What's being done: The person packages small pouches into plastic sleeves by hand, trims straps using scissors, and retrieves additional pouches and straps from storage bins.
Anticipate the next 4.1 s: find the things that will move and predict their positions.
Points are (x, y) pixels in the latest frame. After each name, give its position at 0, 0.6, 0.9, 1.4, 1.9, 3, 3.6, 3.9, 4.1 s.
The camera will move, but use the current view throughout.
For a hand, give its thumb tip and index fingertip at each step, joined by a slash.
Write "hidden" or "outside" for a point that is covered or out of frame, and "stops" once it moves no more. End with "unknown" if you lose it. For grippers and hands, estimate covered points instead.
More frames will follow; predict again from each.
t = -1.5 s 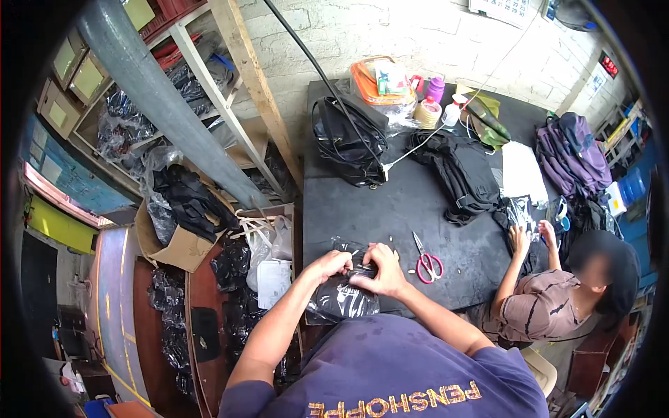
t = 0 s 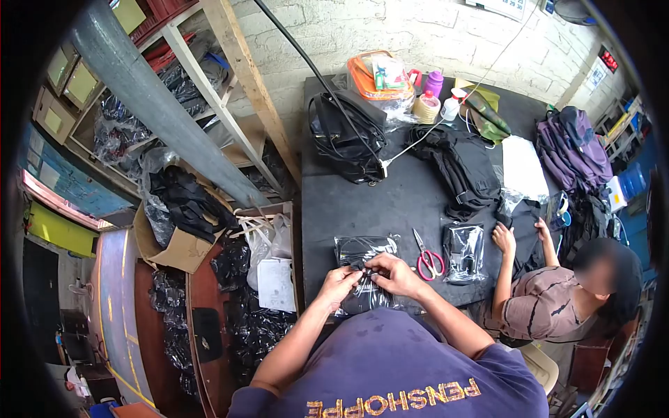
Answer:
black fabric piece with long straps: (186, 199) (186, 199) (186, 199) (186, 199) (186, 199) (186, 199) (188, 197) (166, 179) (128, 161)
left hand: (361, 271)/(364, 272) (367, 279)/(362, 275) (363, 276)/(363, 274) (359, 277)/(358, 274) (362, 288)/(354, 284) (152, 242)/(156, 242) (177, 174)/(172, 180) (129, 151)/(133, 155) (70, 137)/(77, 137)
right hand: (371, 274)/(374, 275) (373, 278)/(373, 275) (374, 280)/(376, 277) (371, 282)/(376, 276) (400, 285)/(397, 288) (323, 273)/(328, 271) stops

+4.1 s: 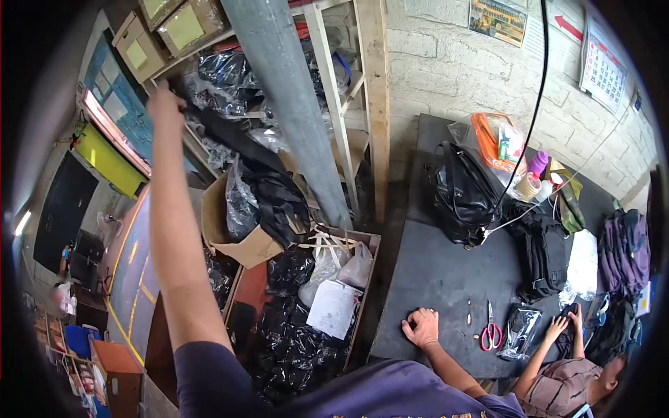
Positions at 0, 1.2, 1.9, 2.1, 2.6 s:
black fabric piece with long straps: (230, 136) (134, 119) (421, 355) (433, 346) (443, 350)
left hand: (163, 78)/(173, 82) (59, 287)/(61, 278) (402, 366)/(407, 363) (415, 346)/(421, 319) (350, 330)/(349, 334)
right hand: (403, 323)/(411, 322) (388, 139)/(388, 131) (456, 370)/(462, 364) (478, 375)/(483, 369) (526, 339)/(528, 335)

